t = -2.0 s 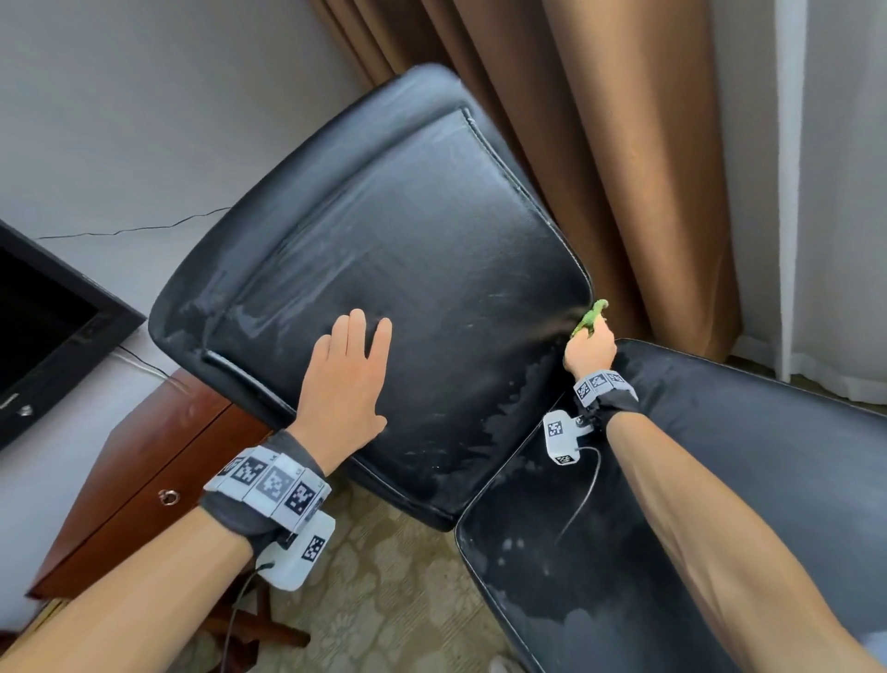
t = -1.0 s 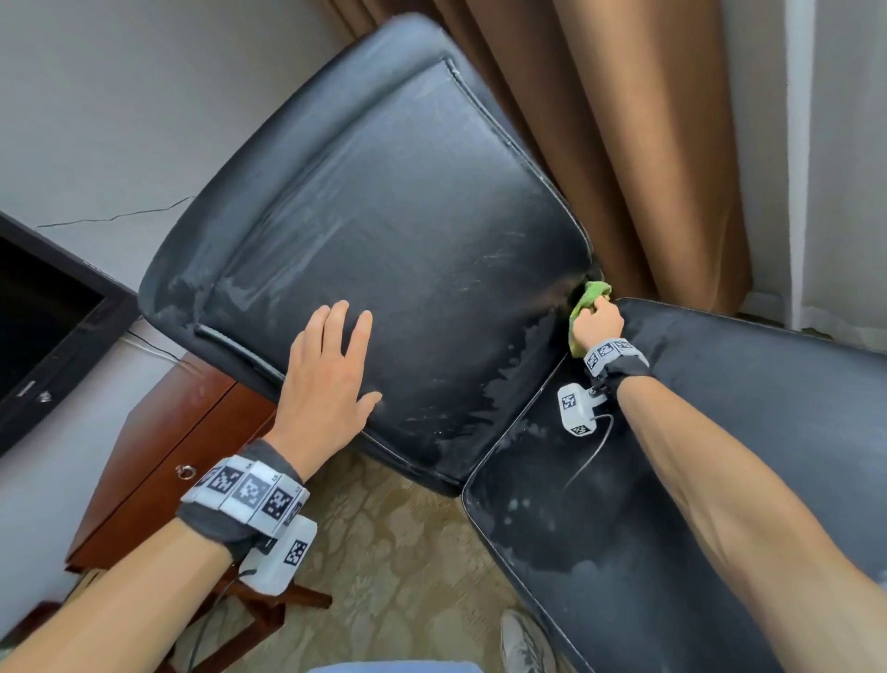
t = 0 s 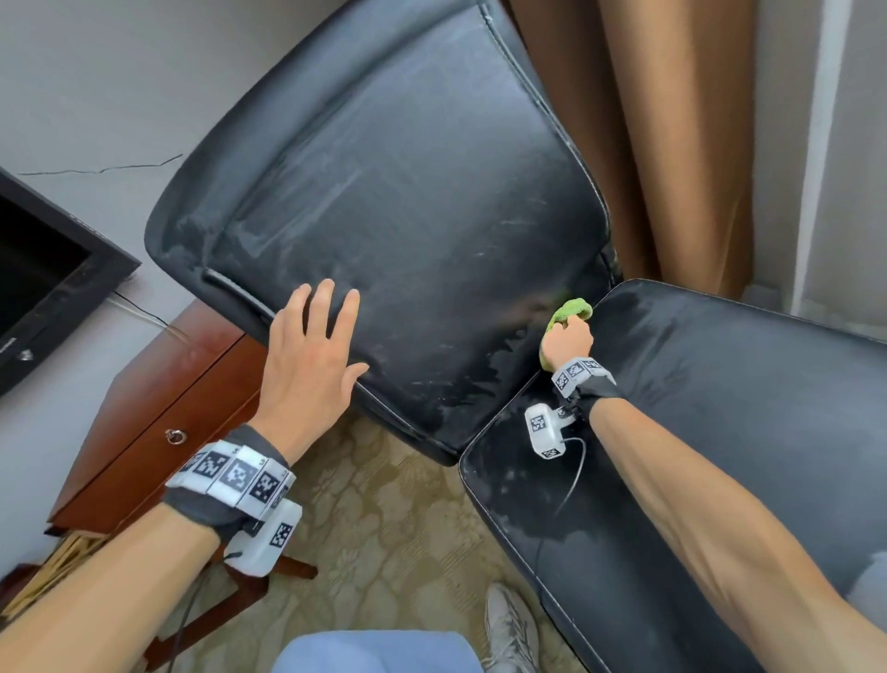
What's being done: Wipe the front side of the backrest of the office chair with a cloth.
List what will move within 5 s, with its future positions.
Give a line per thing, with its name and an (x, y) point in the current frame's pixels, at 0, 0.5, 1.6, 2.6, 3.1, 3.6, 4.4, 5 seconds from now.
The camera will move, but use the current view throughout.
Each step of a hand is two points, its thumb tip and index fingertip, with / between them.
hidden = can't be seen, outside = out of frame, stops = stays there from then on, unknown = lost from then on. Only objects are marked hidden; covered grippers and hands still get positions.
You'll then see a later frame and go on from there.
green cloth: (568, 316) (516, 306) (491, 339) (424, 399) (539, 352) (493, 391) (497, 387) (441, 398)
left hand: (361, 370)/(342, 296) (356, 402)/(342, 309) (364, 400)/(344, 312) (358, 398)/(332, 316) (368, 389)/(336, 310) (370, 389)/(339, 310) (372, 385)/(337, 310) (351, 362)/(319, 295)
right hand: (561, 330)/(558, 330) (509, 328)/(496, 319) (468, 369)/(483, 352) (408, 429)/(416, 384) (517, 371)/(529, 364) (465, 419)/(473, 416) (471, 416)/(471, 408) (434, 412)/(424, 401)

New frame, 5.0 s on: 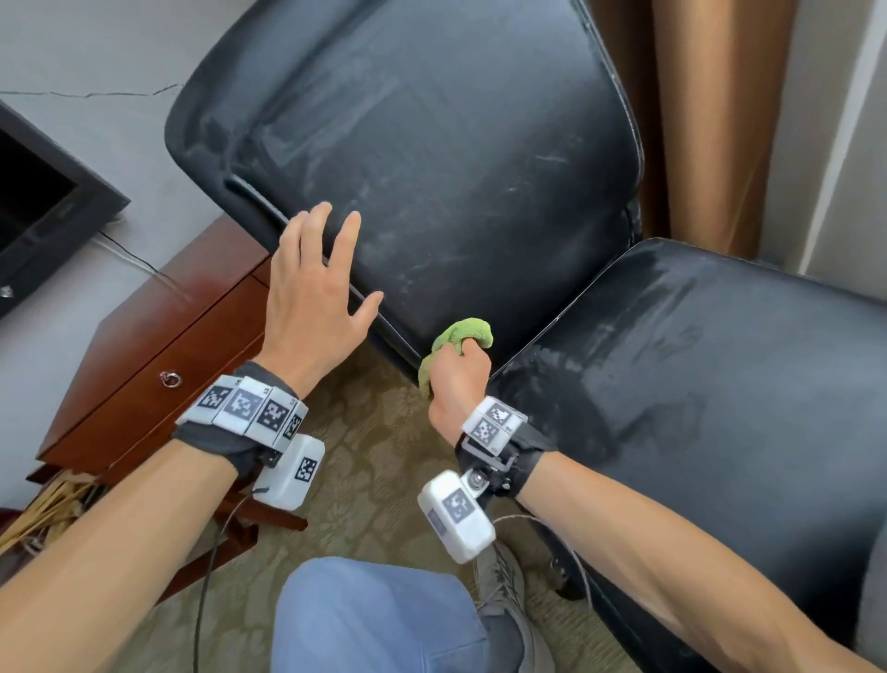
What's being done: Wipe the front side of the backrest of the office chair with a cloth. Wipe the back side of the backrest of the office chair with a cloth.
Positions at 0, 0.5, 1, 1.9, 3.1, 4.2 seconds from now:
green cloth: (457, 340) (506, 263) (518, 163) outside hidden hidden
black office chair: (464, 215) (464, 215) (470, 256) (339, 447) outside hidden
left hand: (372, 293)/(344, 219) (243, 187)/(135, 110) (226, 170)/(179, 146) outside outside outside
right hand: (448, 354)/(440, 342) (514, 244)/(500, 227) (494, 141)/(508, 125) outside unknown

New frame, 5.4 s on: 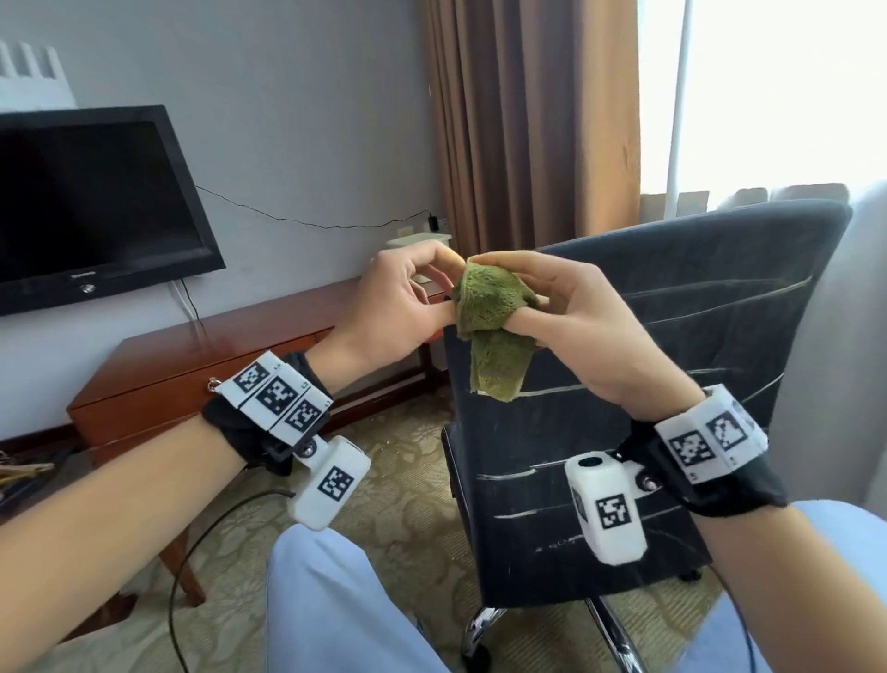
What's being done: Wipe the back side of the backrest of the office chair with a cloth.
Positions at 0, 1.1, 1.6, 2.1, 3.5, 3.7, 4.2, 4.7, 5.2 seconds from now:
green cloth: (493, 322) (455, 351) (435, 339) (484, 272) (472, 252) (448, 372) (486, 234) (468, 365) (488, 317)
black office chair: (624, 416) (621, 407) (622, 406) (626, 407) (585, 401) (577, 403) (580, 403) (591, 402) (593, 400)
left hand: (476, 302)/(465, 281) (405, 307)/(441, 300) (411, 310)/(445, 302) (437, 278)/(460, 276) (401, 290)/(410, 275) (397, 288)/(407, 274) (389, 280)/(420, 265) (413, 284)/(426, 260) (414, 272)/(435, 262)
right hand: (498, 312)/(478, 265) (470, 381)/(450, 360) (436, 372)/(429, 356) (489, 309)/(482, 284) (473, 284)/(463, 269) (453, 388)/(440, 373) (492, 265)/(477, 245) (476, 383)/(458, 368) (496, 328)/(482, 319)

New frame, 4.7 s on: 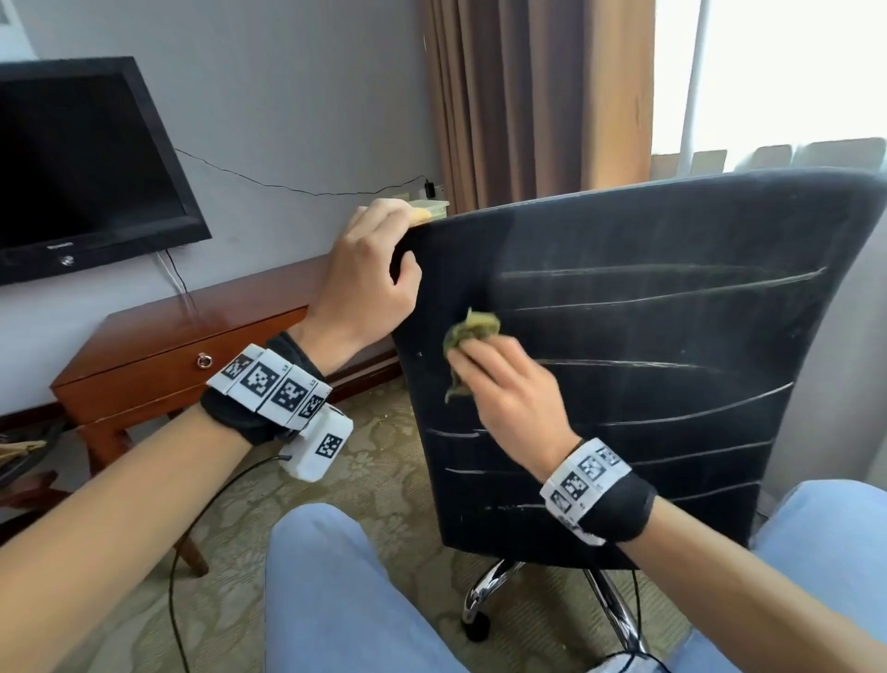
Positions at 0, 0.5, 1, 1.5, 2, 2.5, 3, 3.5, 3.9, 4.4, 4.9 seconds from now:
green cloth: (468, 340) (491, 287) (538, 187) (512, 294) (566, 196) (510, 382) (550, 201) (520, 311) (517, 265) (532, 267) (521, 326)
black office chair: (607, 382) (608, 380) (601, 382) (604, 382) (603, 382) (599, 376) (595, 373) (589, 379) (586, 378) stops
left hand: (407, 250)/(422, 222) (408, 236)/(431, 225) (425, 252)/(443, 220) (431, 239)/(444, 223) (437, 253)/(454, 217) (439, 249)/(450, 215) (451, 243)/(474, 207) (453, 237)/(460, 220) (434, 229)/(457, 218) (443, 238)/(468, 210) (445, 231)/(470, 212)
right hand: (477, 360)/(458, 343) (500, 299)/(484, 289) (533, 238)/(518, 214) (532, 337)/(512, 310) (572, 243)/(558, 225) (519, 405)/(506, 394) (555, 245)/(537, 234) (529, 337)/(513, 327) (523, 283)/(512, 286) (538, 296)/(522, 289) (526, 348)/(515, 343)

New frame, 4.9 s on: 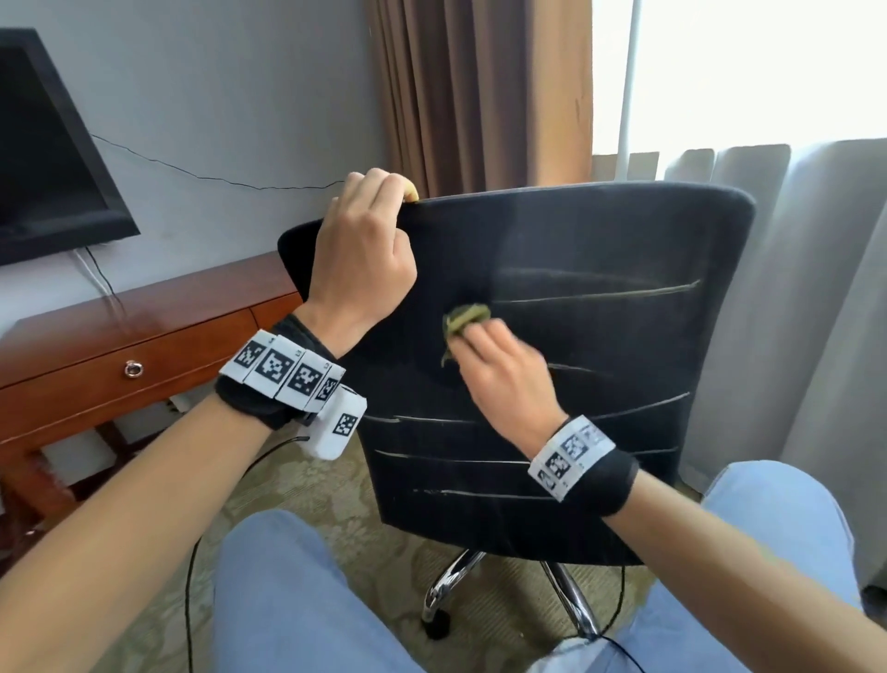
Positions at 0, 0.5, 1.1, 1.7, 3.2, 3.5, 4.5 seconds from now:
green cloth: (464, 323) (495, 180) (444, 363) (505, 258) (620, 169) (552, 281) (514, 342)
black office chair: (521, 375) (510, 385) (511, 386) (519, 374) (530, 380) (523, 371) (501, 378)
left hand: (380, 227)/(406, 207) (385, 234)/(403, 205) (375, 232)/(399, 211) (405, 228)/(422, 208) (454, 226)/(467, 199) (474, 243)/(497, 194) (422, 234)/(438, 209)
right hand: (469, 345)/(459, 340) (494, 225)/(480, 206) (452, 388)/(441, 376) (514, 280)/(500, 266) (606, 211)/(604, 181) (557, 308)/(546, 292) (520, 368)/(506, 347)

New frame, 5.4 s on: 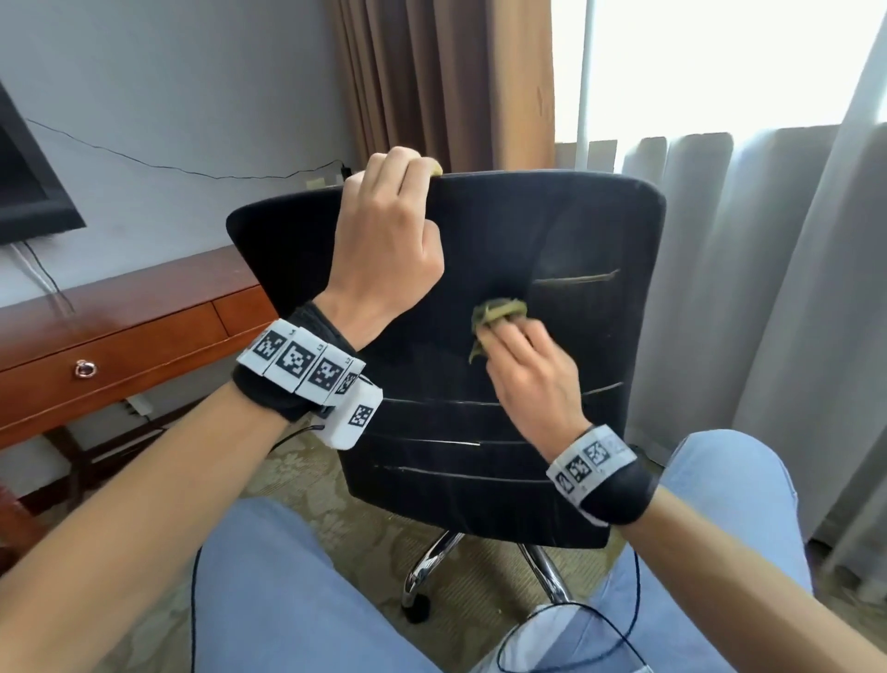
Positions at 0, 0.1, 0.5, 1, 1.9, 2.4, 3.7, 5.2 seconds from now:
green cloth: (496, 319) (487, 354) (556, 167) (494, 385) (499, 357) (601, 169) (532, 322) (591, 351)
black office chair: (464, 358) (465, 363) (464, 364) (463, 365) (461, 367) (456, 361) (470, 360) (499, 343)
left hand: (411, 219)/(433, 180) (407, 220)/(429, 180) (400, 225)/(417, 186) (395, 223)/(414, 189) (420, 220)/(430, 188) (429, 227)/(440, 185) (436, 225)/(457, 186) (522, 230)/(541, 148)
right hand: (503, 339)/(487, 321) (489, 376)/(476, 357) (550, 212)/(537, 190) (501, 409)/(489, 397) (506, 388)/(490, 364) (598, 216)/(584, 188) (537, 333)/(517, 326) (579, 372)/(582, 355)

